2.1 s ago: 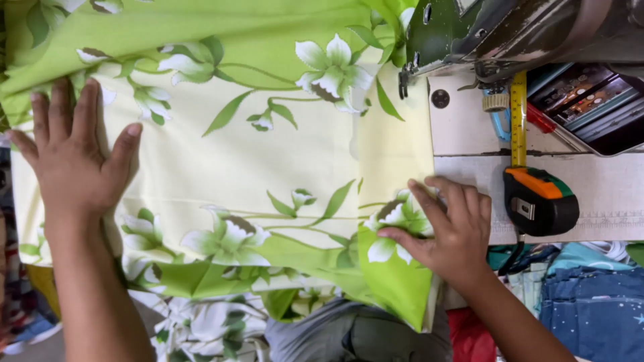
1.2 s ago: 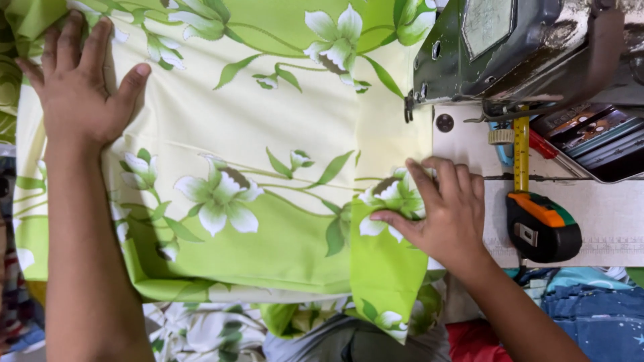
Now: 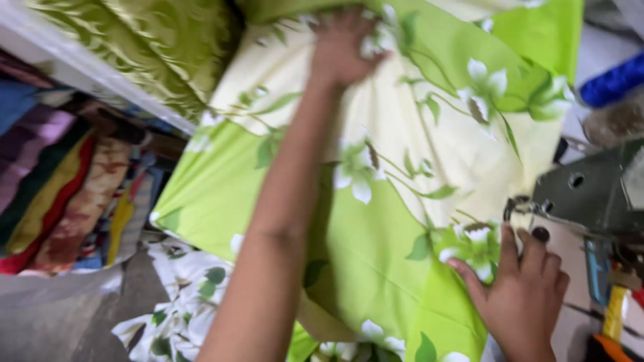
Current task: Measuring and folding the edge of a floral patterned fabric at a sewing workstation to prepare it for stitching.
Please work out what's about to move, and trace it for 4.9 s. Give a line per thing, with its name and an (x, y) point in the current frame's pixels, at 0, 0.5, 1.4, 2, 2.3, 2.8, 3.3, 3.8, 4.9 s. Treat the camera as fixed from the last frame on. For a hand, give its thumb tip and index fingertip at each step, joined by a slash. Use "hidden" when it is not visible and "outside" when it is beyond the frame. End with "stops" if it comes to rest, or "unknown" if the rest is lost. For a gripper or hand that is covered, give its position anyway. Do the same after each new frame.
green and cream floral fabric: (382, 171) (383, 148) (367, 153) (362, 204) (356, 199) (344, 219) (336, 210) (337, 221) (355, 230)
black and orange tape measure: (614, 350) (614, 350) (614, 350) (614, 350) (614, 350) (614, 350) (614, 350) (614, 350) outside
left hand: (389, 54)/(380, 17) (391, 18)/(392, 13) (361, 139)/(351, 90) (247, 195)/(230, 135) (236, 159)/(231, 140) (271, 124)/(248, 85) outside outside outside
right hand: (451, 263)/(507, 226) (454, 268)/(516, 226) (480, 353)/(473, 350) outside outside/(440, 336) outside outside outside outside

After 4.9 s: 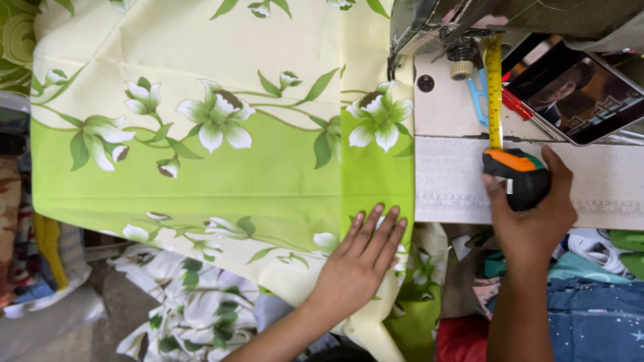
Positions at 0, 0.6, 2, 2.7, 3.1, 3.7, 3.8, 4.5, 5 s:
green and cream floral fabric: (236, 141) (229, 151) (228, 139) (217, 91) (221, 95) (232, 105) (232, 107) (221, 109) (220, 112)
black and orange tape measure: (516, 177) (499, 197) (487, 195) (494, 199) (536, 194) (542, 195) (543, 195) (553, 190) (516, 177)
left hand: (399, 257)/(402, 223) (383, 252)/(397, 221) (388, 257)/(394, 223) (392, 254)/(396, 221) (377, 227)/(388, 214) (376, 212)/(385, 196) (375, 211)/(386, 195) (381, 214)/(383, 204) (372, 212)/(381, 198)
right hand: (493, 180)/(554, 152) (499, 216)/(500, 176) (482, 213)/(485, 178) (493, 217)/(499, 180) (536, 211)/(535, 176) (540, 214)/(541, 176) (540, 214)/(541, 177) (542, 210)/(562, 170) (425, 211)/(434, 198)

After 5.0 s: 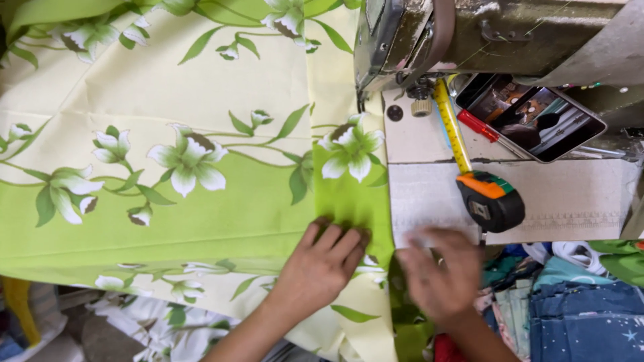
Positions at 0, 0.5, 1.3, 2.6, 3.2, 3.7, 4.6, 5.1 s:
green and cream floral fabric: (196, 161) (201, 158) (199, 160) (198, 148) (212, 122) (249, 90) (271, 107) (216, 145)
left hand: (357, 248)/(365, 234) (294, 237)/(298, 201) (106, 171)/(66, 126) (105, 95)/(67, 56) (117, 49)/(81, 12) (258, 15)/outside (379, 11)/outside (125, 129)/(90, 97)
right hand: (409, 243)/(417, 231) (373, 256)/(377, 239) (356, 235)/(374, 215) (326, 207)/(363, 146) (324, 184)/(366, 120) (317, 202)/(353, 142) unknown

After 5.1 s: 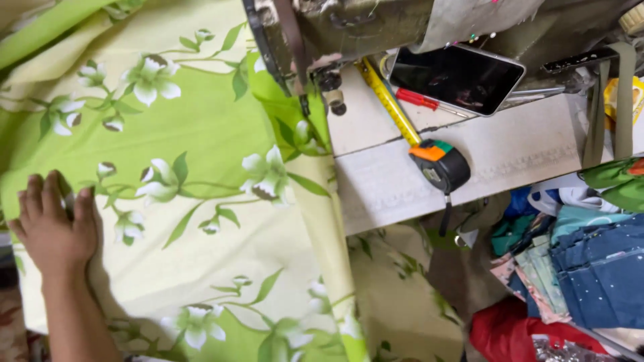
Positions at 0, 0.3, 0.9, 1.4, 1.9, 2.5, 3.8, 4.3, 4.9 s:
green and cream floral fabric: (176, 186) (164, 200) (171, 206) (165, 225) (167, 228) (168, 228) (171, 229) (183, 211) (182, 192)
black and orange tape measure: (439, 165) (439, 165) (436, 176) (466, 207) (411, 212) (409, 219) (406, 224) (427, 172) (432, 173)
left hand: (84, 193)/(52, 173) (298, 321)/(289, 256) (322, 297)/(323, 279) (317, 294)/(317, 283) (306, 300)/(307, 291) (302, 303)/(304, 303) (300, 301)/(293, 314) (302, 299)/(289, 313) (302, 305)/(301, 300)

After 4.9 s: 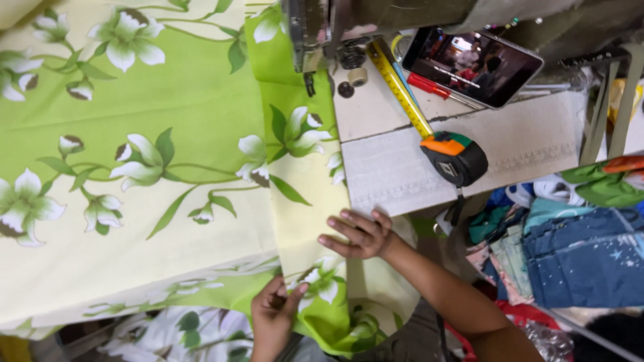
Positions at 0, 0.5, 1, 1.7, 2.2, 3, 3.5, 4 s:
black and orange tape measure: (454, 158) (454, 158) (454, 158) (454, 158) (501, 165) (483, 169) (485, 148) (421, 142)
left hand: (305, 286)/(304, 281) (77, 223)/(17, 193) (161, 229)/(154, 208) (354, 218)/(351, 196) (343, 217)/(339, 207) (337, 218)/(335, 219) (337, 219)/(337, 219) (327, 222)/(330, 217)
right hand: (326, 241)/(320, 238) (346, 236)/(331, 231) (357, 236)/(340, 229) (414, 189)/(442, 156) (502, 187)/(498, 148) (490, 189)/(470, 152) (479, 169)/(485, 129) (394, 151)/(416, 126)

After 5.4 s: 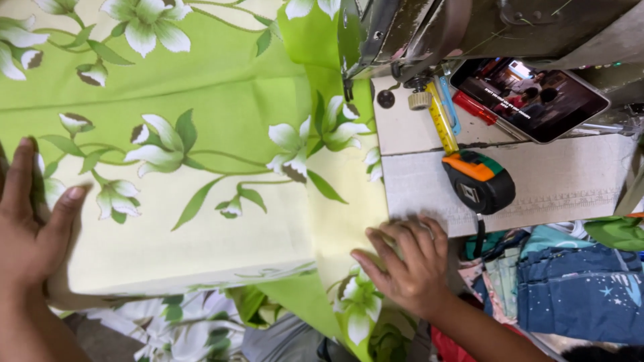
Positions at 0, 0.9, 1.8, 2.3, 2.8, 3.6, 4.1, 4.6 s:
green and cream floral fabric: (196, 156) (198, 154) (198, 155) (203, 151) (189, 174) (183, 122) (176, 130) (177, 154)
left hand: (78, 187)/(25, 142) (70, 121)/(15, 73) (61, 45)/outside (70, 17)/outside outside outside outside outside/(341, 340)
right hand: (351, 252)/(369, 234) (319, 243)/(358, 187) (307, 199)/(346, 136) (310, 175)/(348, 109) (308, 178)/(334, 112) (295, 175)/(288, 161) (375, 230)/(380, 231) unknown

